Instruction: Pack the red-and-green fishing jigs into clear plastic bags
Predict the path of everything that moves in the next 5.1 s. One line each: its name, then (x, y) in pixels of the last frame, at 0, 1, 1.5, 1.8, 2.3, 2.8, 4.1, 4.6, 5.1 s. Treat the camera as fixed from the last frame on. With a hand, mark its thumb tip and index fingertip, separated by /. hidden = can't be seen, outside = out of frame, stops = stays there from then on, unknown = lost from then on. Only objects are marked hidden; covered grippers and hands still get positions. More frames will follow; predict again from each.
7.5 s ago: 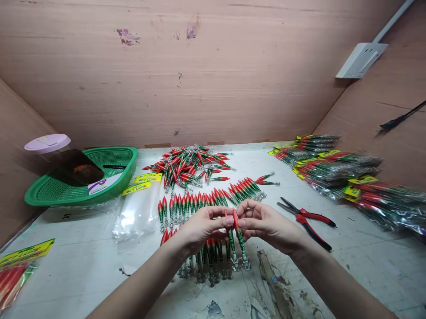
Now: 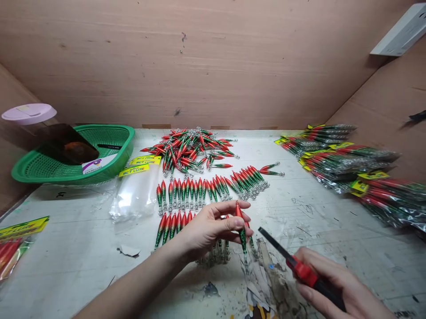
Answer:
red-and-black pliers: (303, 270) (338, 269) (343, 284) (348, 297) (346, 296) (348, 297) (351, 293) (354, 261) (329, 223)
red-and-green fishing jig: (242, 230) (267, 223) (267, 237) (268, 240) (265, 242) (270, 244) (270, 243) (252, 224) (246, 225)
left hand: (248, 222)/(248, 209) (262, 227)/(260, 227) (267, 246)/(272, 238) (262, 251)/(274, 235) (256, 254)/(271, 235) (256, 257)/(277, 232) (258, 260)/(274, 235) (249, 225)/(259, 227) (233, 231)/(243, 245)
right hand: (299, 287)/(304, 290) (341, 284)/(316, 262) unknown

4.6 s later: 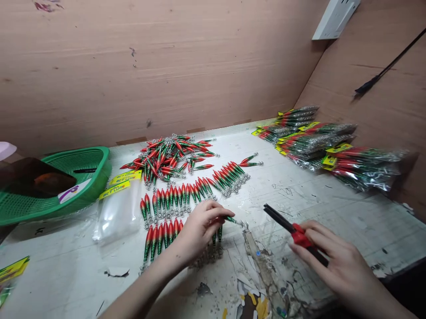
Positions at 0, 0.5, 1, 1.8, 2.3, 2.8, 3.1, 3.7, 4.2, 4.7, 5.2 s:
red-and-black pliers: (299, 235) (292, 204) (293, 199) (295, 192) stops
red-and-green fishing jig: hidden hidden (202, 165) (191, 157) (194, 179) (212, 216) (232, 229) (215, 220) stops
red-and-green fishing jig: hidden hidden hidden (204, 144) (219, 171) (232, 212) (245, 218) (223, 222) stops
red-and-green fishing jig: hidden hidden hidden hidden hidden hidden hidden hidden (198, 145) (195, 164) (227, 201)
red-and-green fishing jig: hidden hidden hidden hidden hidden hidden hidden hidden (207, 151) (225, 159) (243, 195)
left hand: (226, 221)/(236, 220) (218, 229)/(229, 240) (201, 171)/(205, 170) (191, 153)/(193, 150) (200, 171)/(203, 165) (220, 197)/(221, 189) (237, 221)/(233, 206) (211, 183)/(213, 177) (203, 150)/(202, 149) (194, 155)/(196, 151) (232, 184)/(228, 180)
right hand: (293, 246)/(296, 252) (286, 207)/(289, 207) (236, 168)/(239, 168) (204, 149)/(206, 146) (212, 167)/(216, 168) (232, 203)/(228, 200) (236, 218)/(243, 210) (220, 180)/(223, 181) (204, 151)/(205, 149) (229, 151)/(226, 154) (246, 183)/(234, 168)

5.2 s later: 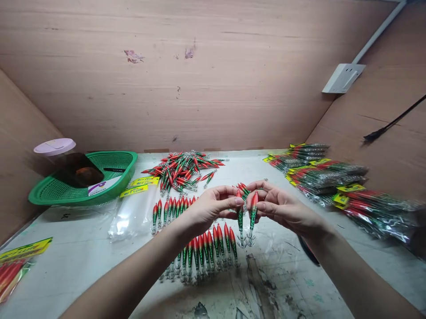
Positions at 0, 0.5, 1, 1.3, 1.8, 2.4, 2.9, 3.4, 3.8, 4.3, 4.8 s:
red-and-green fishing jig: (240, 215) (246, 230) (244, 242) (241, 245) (230, 238) (230, 238) (230, 238) hidden hidden hidden hidden
red-and-green fishing jig: (253, 215) (257, 224) (252, 244) (247, 247) (243, 241) (243, 241) (243, 241) hidden hidden hidden hidden
red-and-green fishing jig: hidden hidden hidden hidden hidden (207, 184) (211, 196) (249, 223) (251, 233) (249, 246) hidden
red-and-green fishing jig: hidden hidden hidden hidden hidden (206, 178) (226, 189) (257, 224) (262, 231) (257, 237) (252, 234)
left hand: (245, 202)/(241, 198) (251, 220)/(246, 210) (245, 233)/(242, 226) (241, 233)/(239, 226) (226, 199)/(223, 193) (210, 188)/(209, 184) (214, 195)/(209, 194) (252, 220)/(246, 214) (253, 232)/(254, 217) (252, 227)/(250, 215) (271, 279)/(263, 254)
right hand: (257, 204)/(247, 189) (256, 219)/(247, 204) (241, 235)/(244, 224) (237, 235)/(241, 224) (236, 199)/(237, 199) (205, 173)/(205, 170) (220, 186)/(223, 187) (257, 220)/(256, 217) (257, 229)/(262, 225) (255, 234)/(257, 229) (249, 235)/(255, 231)

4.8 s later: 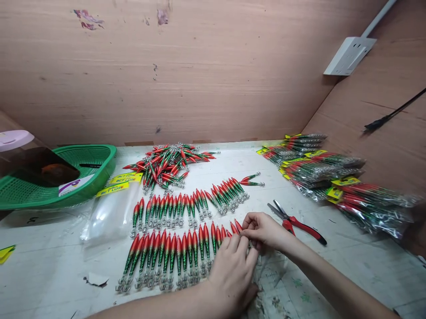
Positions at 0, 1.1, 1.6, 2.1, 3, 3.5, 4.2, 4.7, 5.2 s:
red-and-green fishing jig: hidden (207, 155) (192, 145) (200, 157) (250, 204) (248, 234) stops
red-and-green fishing jig: hidden (214, 159) (217, 151) (227, 146) (268, 198) (253, 230) stops
red-and-green fishing jig: hidden hidden hidden hidden hidden hidden (219, 161) (198, 150) (206, 147)
red-and-green fishing jig: hidden hidden hidden hidden hidden hidden (225, 163) (232, 160) (230, 150)
left hand: (258, 281)/(250, 254) (207, 157)/(209, 157) (192, 138)/(187, 139) (196, 150)/(192, 149) (253, 201)/(249, 186) (248, 224)/(246, 212) (228, 166)/(226, 164) (195, 144)/(196, 141) (204, 140)/(204, 137)
right hand: (237, 233)/(244, 230) (210, 160)/(212, 158) (221, 146)/(222, 146) (227, 132)/(228, 135) (264, 189)/(261, 187) (247, 219)/(251, 219) (220, 163)/(221, 160) (233, 155)/(233, 154) (234, 142)/(233, 143)

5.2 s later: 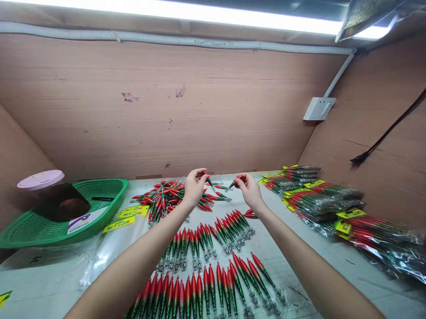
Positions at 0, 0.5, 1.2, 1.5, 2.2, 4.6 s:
red-and-green fishing jig: (210, 183) (253, 236) (283, 256) (274, 265) (268, 268) outside
red-and-green fishing jig: (232, 184) (273, 228) (297, 248) (282, 259) (272, 266) (262, 274)
left hand: (208, 176)/(208, 173) (250, 224)/(246, 211) (278, 240)/(272, 231) (275, 252)/(271, 248) (264, 250)/(259, 249) outside
right hand: (235, 177)/(235, 177) (275, 214)/(262, 206) (293, 235)/(278, 226) (269, 249)/(269, 247) (267, 245)/(267, 248) unknown

